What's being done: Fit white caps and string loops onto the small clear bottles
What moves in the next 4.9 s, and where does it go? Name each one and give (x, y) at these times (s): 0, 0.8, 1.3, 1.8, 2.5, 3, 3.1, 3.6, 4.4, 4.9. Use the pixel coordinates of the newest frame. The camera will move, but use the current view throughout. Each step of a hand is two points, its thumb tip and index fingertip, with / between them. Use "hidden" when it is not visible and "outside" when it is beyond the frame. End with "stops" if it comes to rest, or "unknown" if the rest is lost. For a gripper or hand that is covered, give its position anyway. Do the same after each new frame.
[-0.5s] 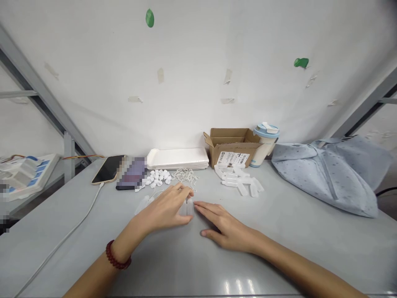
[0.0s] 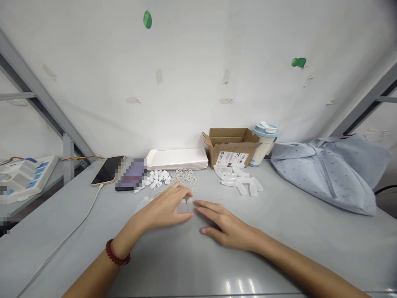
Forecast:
small clear bottle: hidden hidden hidden hidden hidden hidden hidden (222, 187) (212, 201) (212, 202)
white cap with string loop: hidden hidden hidden hidden hidden hidden hidden (181, 175) (209, 193) (210, 193)
left hand: (190, 212)/(192, 199) (190, 190)/(197, 191) (190, 187)/(188, 198) (186, 184)/(188, 189) (188, 173)/(197, 171) (178, 174)/(186, 167) (179, 173)/(185, 170) (187, 174)/(189, 171) (209, 193)/(210, 190) (211, 196)/(213, 196)
right hand: (204, 231)/(194, 207) (230, 186)/(222, 180) (230, 186)/(223, 182) (230, 186)/(223, 183) (232, 186)/(224, 184) (234, 187)/(224, 187) (233, 187)/(224, 188) (226, 189)/(219, 185) (214, 203)/(209, 197) (214, 202)/(209, 195)

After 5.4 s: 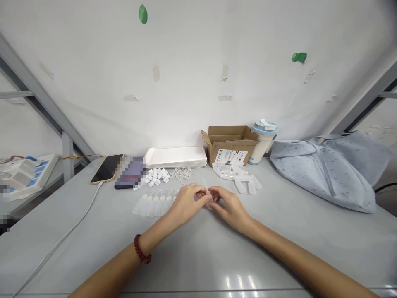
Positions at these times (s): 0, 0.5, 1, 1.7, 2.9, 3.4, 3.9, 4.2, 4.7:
small clear bottle: (210, 199) (210, 199) (213, 200) (196, 205) stops
white cap with string loop: (207, 192) (208, 192) (203, 193) (196, 194) stops
left hand: (210, 196)/(210, 200) (204, 194)/(205, 185) (210, 209)/(215, 202) (197, 212)/(199, 198) (179, 221)/(187, 198) (189, 199)/(184, 190) (178, 182)/(188, 181) (177, 184)/(189, 181) (176, 178)/(187, 174)
right hand: (209, 202)/(206, 193) (208, 202)/(207, 194) (211, 199)/(209, 195) (204, 215)/(197, 206) (200, 228)/(200, 229) (201, 229)/(194, 221) (214, 195)/(210, 187) (214, 192)/(212, 178) (213, 192)/(213, 177)

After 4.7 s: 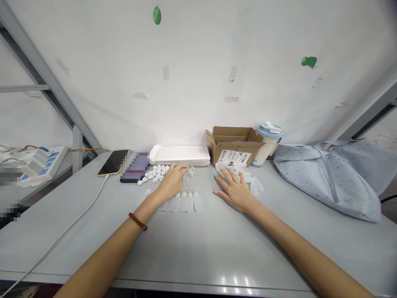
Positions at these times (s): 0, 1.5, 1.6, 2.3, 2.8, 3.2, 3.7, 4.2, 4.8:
small clear bottle: hidden hidden hidden (216, 190) (211, 196) stops
white cap with string loop: hidden (175, 166) (176, 166) (202, 181) (210, 188) stops
left hand: (179, 175)/(191, 172) (179, 166)/(183, 160) (180, 165)/(184, 157) (202, 182)/(203, 180) (207, 189)/(214, 190) (207, 193)/(216, 193) (207, 192)/(216, 192) (212, 198)/(216, 190) (213, 205)/(214, 194)
right hand: (215, 191)/(215, 177) (232, 183)/(224, 177) (234, 183)/(225, 178) (217, 191)/(214, 186) (213, 198)/(209, 194) (213, 198)/(210, 188) (213, 197)/(211, 189) (212, 197)/(208, 191) (213, 193)/(210, 190)

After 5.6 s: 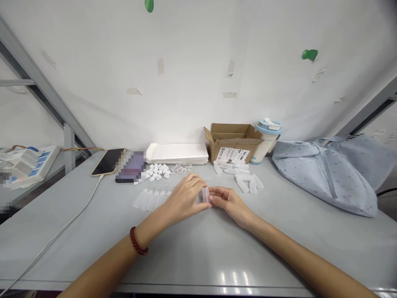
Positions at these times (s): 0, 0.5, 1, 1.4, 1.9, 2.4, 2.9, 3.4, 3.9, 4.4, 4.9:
white cap with string loop: (205, 185) (201, 189) (201, 191) (201, 191) (200, 192) (200, 192) (200, 192) hidden hidden hidden hidden
row of small clear bottles: (153, 200) (153, 200) (153, 200) (153, 200) (153, 200) (153, 200) (159, 200) (160, 200) (159, 197) stops
left hand: (210, 203)/(209, 190) (206, 208)/(205, 192) (202, 213)/(203, 194) (201, 213)/(203, 194) (181, 173)/(184, 175) (176, 168)/(180, 171) (156, 213)/(155, 181) (162, 216)/(163, 184) (162, 214)/(164, 185) (164, 211)/(165, 186) (164, 208)/(165, 184)
right hand: (209, 196)/(203, 192) (208, 200)/(204, 195) (207, 202)/(204, 197) (207, 202)/(204, 198) (209, 198)/(206, 196) (213, 192)/(211, 192) (200, 209)/(200, 190) (176, 221)/(180, 189) (169, 212)/(173, 189) stops

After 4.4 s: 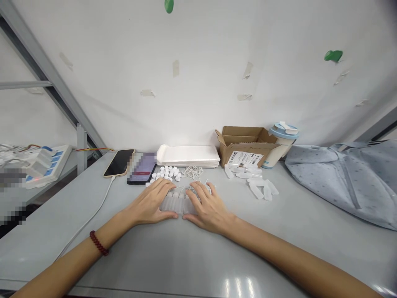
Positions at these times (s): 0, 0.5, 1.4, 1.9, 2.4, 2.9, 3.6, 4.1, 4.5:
small clear bottle: hidden hidden hidden (226, 185) (221, 196) (221, 196) (221, 198) (221, 202) (223, 201)
white cap with string loop: hidden hidden hidden (200, 179) (213, 191) (214, 191) (214, 194) (218, 198) (221, 194)
left hand: (177, 216)/(177, 189) (177, 213)/(177, 187) (191, 183)/(201, 184) (202, 180)/(200, 176) (213, 191)/(212, 186) (214, 189)/(215, 192) (217, 196)/(215, 193) (220, 200)/(221, 195) (213, 194)/(213, 185)
right hand: (182, 218)/(186, 193) (183, 218)/(187, 191) (228, 177)/(224, 177) (233, 193)/(229, 192) (228, 200)/(226, 200) (228, 201)/(228, 203) (227, 203)/(227, 206) (225, 209)/(220, 196) (225, 206)/(222, 194)

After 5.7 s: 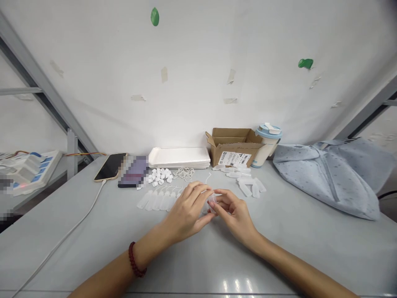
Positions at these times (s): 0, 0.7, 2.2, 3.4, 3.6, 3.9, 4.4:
small clear bottle: (212, 202) (212, 202) (211, 202) (211, 202) (210, 201) (177, 216) (131, 239)
white cap with string loop: (210, 192) (210, 192) (210, 192) (210, 192) (210, 190) (179, 200) (137, 224)
left hand: (214, 211)/(217, 193) (213, 209)/(215, 193) (212, 209)/(216, 193) (212, 209)/(216, 193) (209, 207)/(214, 190) (171, 226)/(181, 202) (120, 248)/(140, 223)
right hand: (212, 203)/(212, 194) (212, 202)/(213, 194) (212, 202)/(209, 193) (212, 202)/(210, 192) (213, 199)/(210, 193) (217, 196)/(212, 192) (219, 191)/(216, 189)

